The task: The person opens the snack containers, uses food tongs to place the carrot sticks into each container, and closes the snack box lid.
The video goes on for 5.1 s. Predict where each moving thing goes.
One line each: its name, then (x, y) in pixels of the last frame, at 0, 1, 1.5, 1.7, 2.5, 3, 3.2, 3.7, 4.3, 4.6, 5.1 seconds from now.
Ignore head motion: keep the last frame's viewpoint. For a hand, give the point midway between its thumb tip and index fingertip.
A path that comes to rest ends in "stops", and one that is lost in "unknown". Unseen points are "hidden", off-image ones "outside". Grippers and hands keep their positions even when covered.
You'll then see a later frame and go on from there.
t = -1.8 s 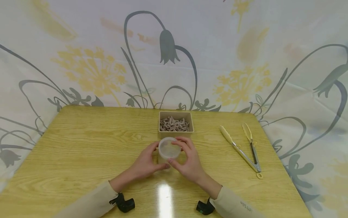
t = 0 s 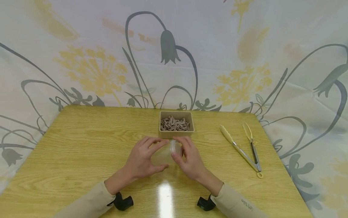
round clear plastic lid: (175, 150) (173, 150) (174, 152) (174, 153) (174, 153) (174, 154) (175, 153) (177, 152) (184, 152) (190, 154) (195, 158)
left hand: (170, 153) (169, 153) (168, 154) (168, 154) (170, 155) (168, 155) (169, 155) (168, 154) (163, 149) (161, 146) (161, 145)
right hand: (174, 145) (174, 143) (172, 150) (173, 152) (176, 147) (175, 153) (175, 148) (176, 148) (183, 149) (188, 151) (192, 154)

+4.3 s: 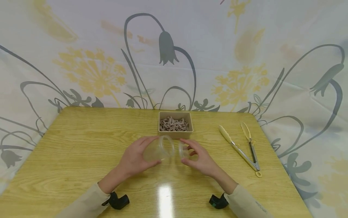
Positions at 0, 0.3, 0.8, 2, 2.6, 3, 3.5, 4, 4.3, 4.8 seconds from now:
round clear plastic lid: (183, 152) (189, 154) (194, 158) (193, 161) stops
yellow-tipped food tongs: (244, 150) (244, 150) (244, 150) (244, 150) (244, 150) (243, 148) (243, 147) (243, 148) (242, 147) (241, 141)
right hand: (182, 149) (187, 151) (191, 154) (208, 146) (248, 136) (248, 138) (243, 141) (242, 142) (243, 141) (242, 136)

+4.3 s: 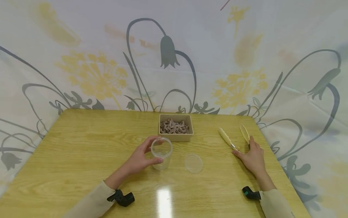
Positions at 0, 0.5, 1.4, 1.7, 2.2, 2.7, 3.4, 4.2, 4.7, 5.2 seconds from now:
clear plastic jar: (162, 154) (162, 153) (162, 154) (162, 154) (164, 154) (164, 154) (163, 152) (163, 151) (163, 149) (163, 147)
yellow-tipped food tongs: (242, 150) (241, 143) (221, 136) (213, 132) (201, 128) (192, 128) (196, 126) (199, 121) (203, 117) (203, 120)
small bunch of purplish snack sticks: hidden hidden hidden hidden hidden hidden (172, 126) (173, 121) (174, 117) (169, 119)
right hand: (243, 143) (242, 139) (221, 133) (213, 131) (201, 127) (192, 127) (194, 125) (198, 121) (202, 118) (203, 121)

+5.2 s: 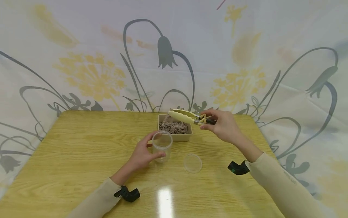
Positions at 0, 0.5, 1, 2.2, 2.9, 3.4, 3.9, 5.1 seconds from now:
yellow-tipped food tongs: (201, 121) (197, 133) (195, 138) (198, 128) (196, 125) (194, 125) stops
small bunch of purplish snack sticks: (167, 119) (162, 135) (161, 142) hidden hidden hidden hidden hidden
right hand: (202, 121) (197, 134) (195, 139) (198, 127) (196, 123) (194, 125) (195, 122) (194, 122)

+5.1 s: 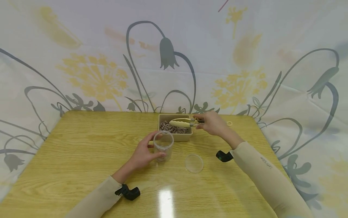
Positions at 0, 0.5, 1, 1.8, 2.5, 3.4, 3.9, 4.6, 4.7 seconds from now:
yellow-tipped food tongs: (196, 123) (193, 125) (195, 124) (200, 120) (200, 117) (201, 114) (197, 120) (194, 136) (194, 137)
small bunch of purplish snack sticks: hidden hidden (167, 126) (169, 122) (168, 115) (167, 109) (161, 116) (157, 131) (157, 132)
right hand: (195, 122) (193, 125) (194, 124) (198, 120) (200, 118) (202, 115) (198, 121) (192, 137) (192, 137)

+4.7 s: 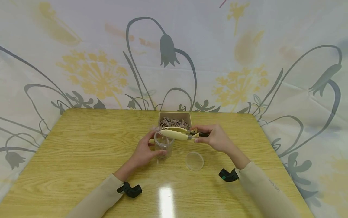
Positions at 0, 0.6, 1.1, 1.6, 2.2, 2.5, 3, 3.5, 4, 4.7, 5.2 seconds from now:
yellow-tipped food tongs: (194, 135) (197, 135) (196, 130) (196, 127) (196, 126) (195, 126) (194, 124) (188, 128) (185, 129) (193, 124) (199, 116)
small bunch of purplish snack sticks: (158, 130) (161, 130) (161, 131) (163, 132) (163, 135) (162, 136) hidden hidden hidden hidden hidden
right hand: (193, 136) (196, 135) (198, 130) (197, 126) (195, 126) (195, 126) (192, 124) (187, 129) (186, 128) (192, 125) (198, 115)

